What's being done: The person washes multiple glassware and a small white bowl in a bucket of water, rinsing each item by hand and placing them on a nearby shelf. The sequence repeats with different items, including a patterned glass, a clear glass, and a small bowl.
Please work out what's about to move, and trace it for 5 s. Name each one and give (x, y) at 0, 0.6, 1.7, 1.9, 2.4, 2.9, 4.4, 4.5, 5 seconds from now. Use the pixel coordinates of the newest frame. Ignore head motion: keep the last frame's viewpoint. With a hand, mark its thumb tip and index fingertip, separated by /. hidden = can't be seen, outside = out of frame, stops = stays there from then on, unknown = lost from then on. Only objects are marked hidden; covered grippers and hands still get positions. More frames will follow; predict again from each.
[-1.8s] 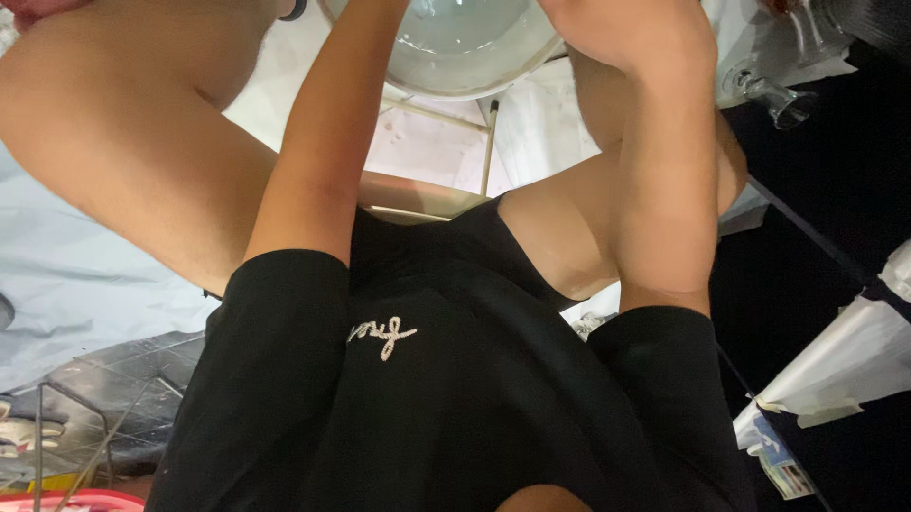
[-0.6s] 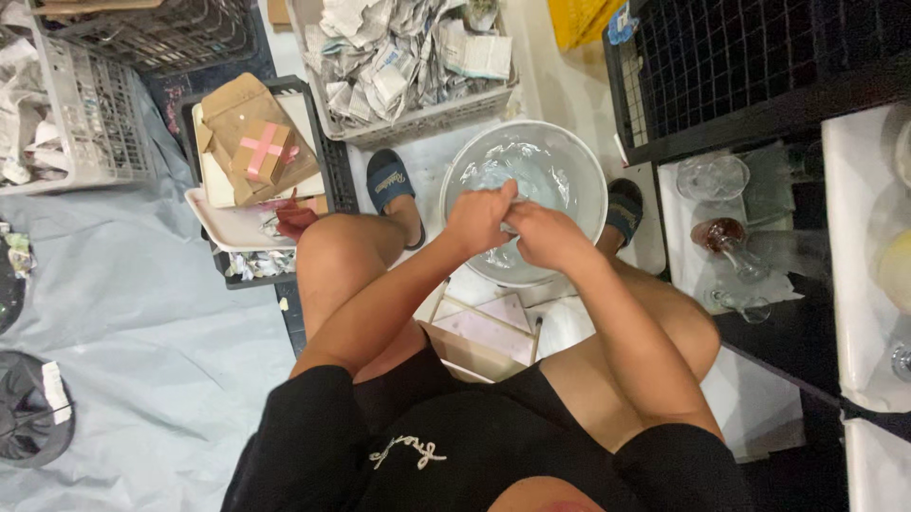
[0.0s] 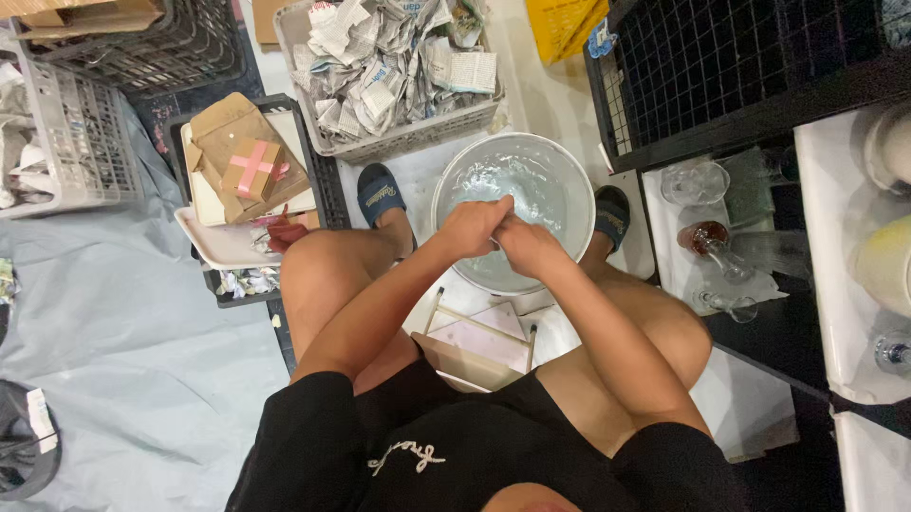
clear patterned glass tumbler: (501, 228) (503, 230) (502, 245) (497, 252) (478, 225) (476, 220) (496, 220) (496, 219) (488, 203)
left hand: (498, 244)/(507, 209) (498, 234)/(509, 210) (518, 234)/(490, 233) (517, 241)/(491, 246) (499, 192)/(485, 203) (496, 211)/(475, 217) (494, 221)/(498, 194) (497, 223)/(497, 196) (492, 221)/(490, 186)
right hand: (514, 247)/(498, 237) (510, 253)/(497, 239) (528, 246)/(522, 215) (526, 246)/(521, 215) (531, 237)/(526, 204) (533, 235)/(528, 206) (504, 233)/(501, 223) (503, 233)/(498, 221) (526, 218)/(502, 200)

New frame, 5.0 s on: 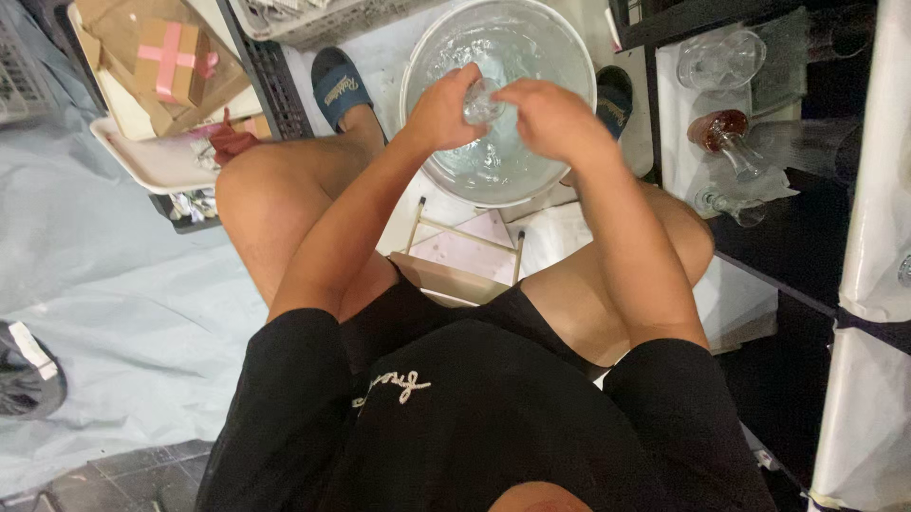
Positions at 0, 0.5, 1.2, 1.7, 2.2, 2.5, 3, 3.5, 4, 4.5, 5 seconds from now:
clear patterned glass tumbler: (481, 104) (449, 134) (483, 173) (864, 467) outside outside outside outside hidden hidden hidden
small clear stemmed glass: (905, 267) (905, 267) (905, 267) (905, 267) (905, 267) (905, 267) (905, 267) (838, 251) (561, 155) (507, 147) (494, 133)
left hand: (484, 127)/(480, 82) (472, 133)/(462, 117) (504, 176)/(494, 127) (691, 345)/(772, 276) (654, 336)/(713, 303) (643, 328)/(692, 308) (892, 241)/outside (808, 245)/(818, 237) (546, 133)/(564, 109) (474, 161)/(482, 117) (453, 144)/(459, 109)
right hand: (525, 120)/(495, 99) (515, 128)/(493, 101) (525, 114)/(533, 84) (648, 302)/(744, 261) (907, 278)/outside outside (890, 343)/outside (710, 329)/(773, 349) (566, 157)/(534, 162) (495, 151)/(505, 165) (483, 142)/(497, 122)

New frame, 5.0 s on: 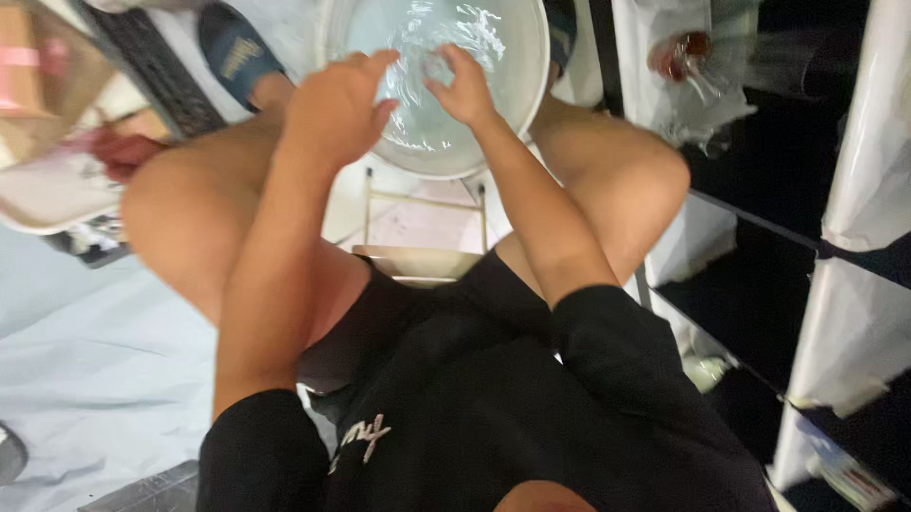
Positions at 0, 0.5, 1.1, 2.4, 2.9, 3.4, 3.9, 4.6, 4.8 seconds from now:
small clear stemmed glass: (438, 68) (455, 56) (413, 100) (404, 105) (408, 97) (407, 94) (398, 113) stops
left hand: (392, 106)/(389, 60) (409, 104)/(409, 68) (414, 117)/(425, 111) (418, 117)/(419, 105) (400, 108)/(412, 89) (425, 91)/(407, 30) (424, 92)/(415, 54) (422, 96)/(419, 69) (423, 99)/(412, 71)
right hand: (428, 81)/(439, 52) (465, 47)/(472, 32) (438, 23)/(436, 49) (375, 122)/(366, 87) (409, 82)/(420, 57) (413, 72)/(426, 36) (428, 118)/(415, 72) (429, 108)/(418, 80) (423, 115)/(410, 86)

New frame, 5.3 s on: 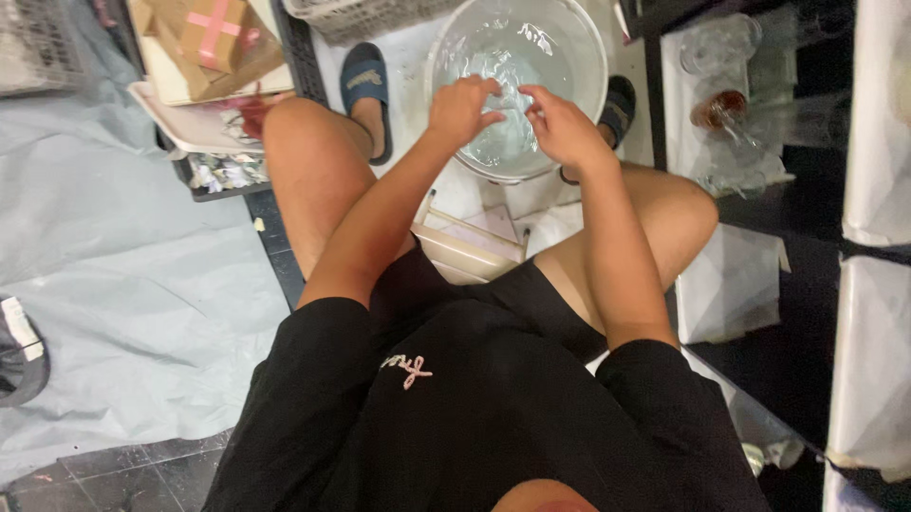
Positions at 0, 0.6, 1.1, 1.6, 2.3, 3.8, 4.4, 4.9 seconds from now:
small clear stemmed glass: (494, 102) (478, 98) (474, 134) (494, 99) (512, 78) (505, 88) (481, 103) (475, 100)
left hand: (501, 120)/(495, 96) (465, 107)/(476, 70) (483, 141)/(467, 120) (499, 118)/(490, 94) (513, 96)/(516, 69) (495, 98)/(501, 77) (490, 102)/(473, 90) (483, 110)/(479, 85)
right hand: (530, 116)/(520, 91) (542, 108)/(532, 83) (545, 95)/(544, 61) (553, 92)/(552, 55) (545, 72)/(553, 49) (533, 95)/(530, 83) (542, 100)/(535, 76) (554, 92)/(543, 68)

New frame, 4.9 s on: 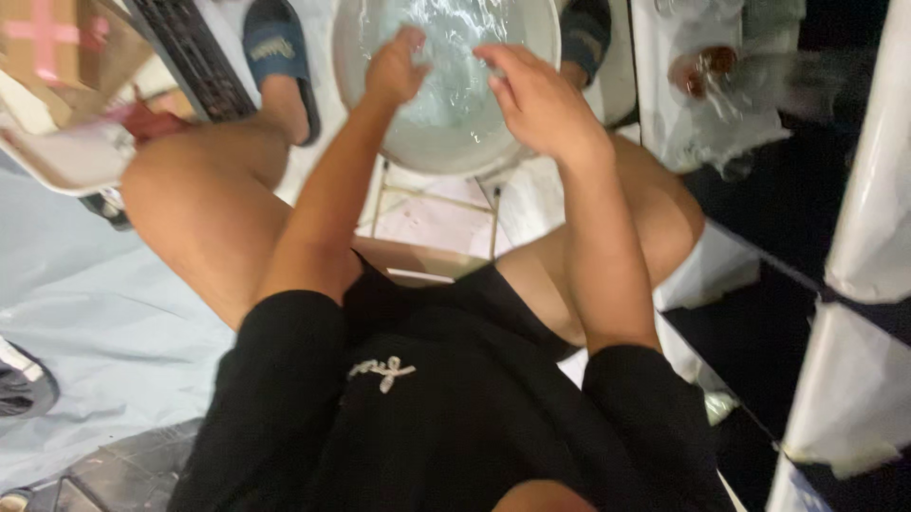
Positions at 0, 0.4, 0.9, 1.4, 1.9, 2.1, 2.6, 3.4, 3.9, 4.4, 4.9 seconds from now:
small clear stemmed glass: (419, 54) (430, 36) (435, 66) (420, 67) (422, 61) (409, 78) (426, 75) (410, 109) (418, 86) (415, 86) (429, 54)
left hand: (430, 66)/(421, 35) (446, 58)/(433, 13) (430, 87)/(431, 50) (430, 83)/(419, 42) (427, 82)/(416, 45) (397, 77)/(395, 67) (430, 81)/(407, 35) (424, 117)/(410, 73) (433, 79)/(406, 78) (427, 80)/(398, 49) (446, 72)/(429, 43)
right hand: (492, 77)/(475, 46) (472, 90)/(444, 44) (444, 110)/(435, 74) (441, 117)/(423, 65) (458, 105)/(450, 69) (458, 105)/(448, 68) (459, 104)/(451, 64) (466, 94)/(462, 53) (471, 88)/(468, 43) (477, 83)/(473, 39) (480, 84)/(475, 39)

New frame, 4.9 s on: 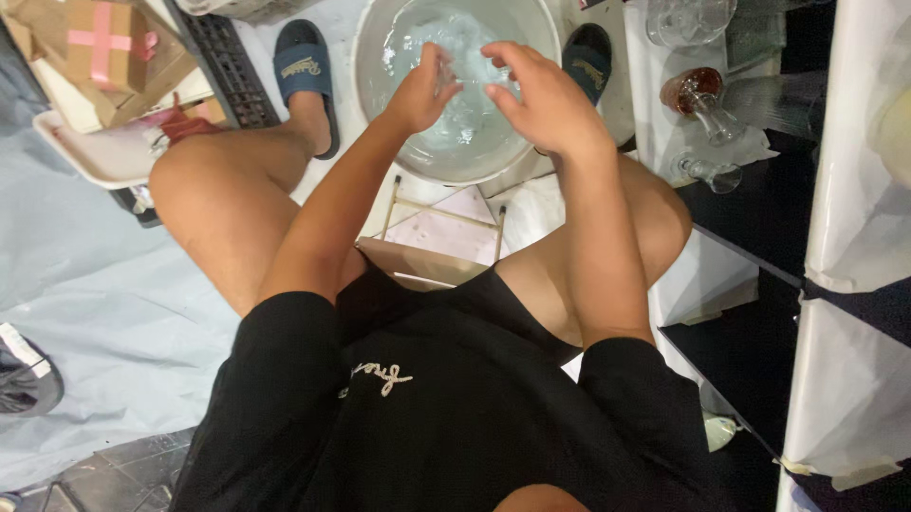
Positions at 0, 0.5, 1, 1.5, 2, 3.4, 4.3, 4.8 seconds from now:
small clear stemmed glass: (444, 71) (448, 75) (437, 68) (406, 112) (413, 100) (445, 60) (431, 85) (400, 100)
left hand: (459, 88)/(444, 61) (460, 94)/(434, 52) (450, 82)/(439, 53) (421, 124)/(398, 108) (423, 105)/(404, 76) (458, 79)/(443, 41) (430, 100)/(430, 103) (400, 99)/(403, 95)
right hand: (490, 91)/(487, 50) (483, 109)/(450, 79) (466, 113)/(458, 81) (472, 105)/(468, 71) (482, 102)/(480, 64) (462, 108)/(457, 72) (481, 101)/(471, 72) (461, 110)/(457, 87)

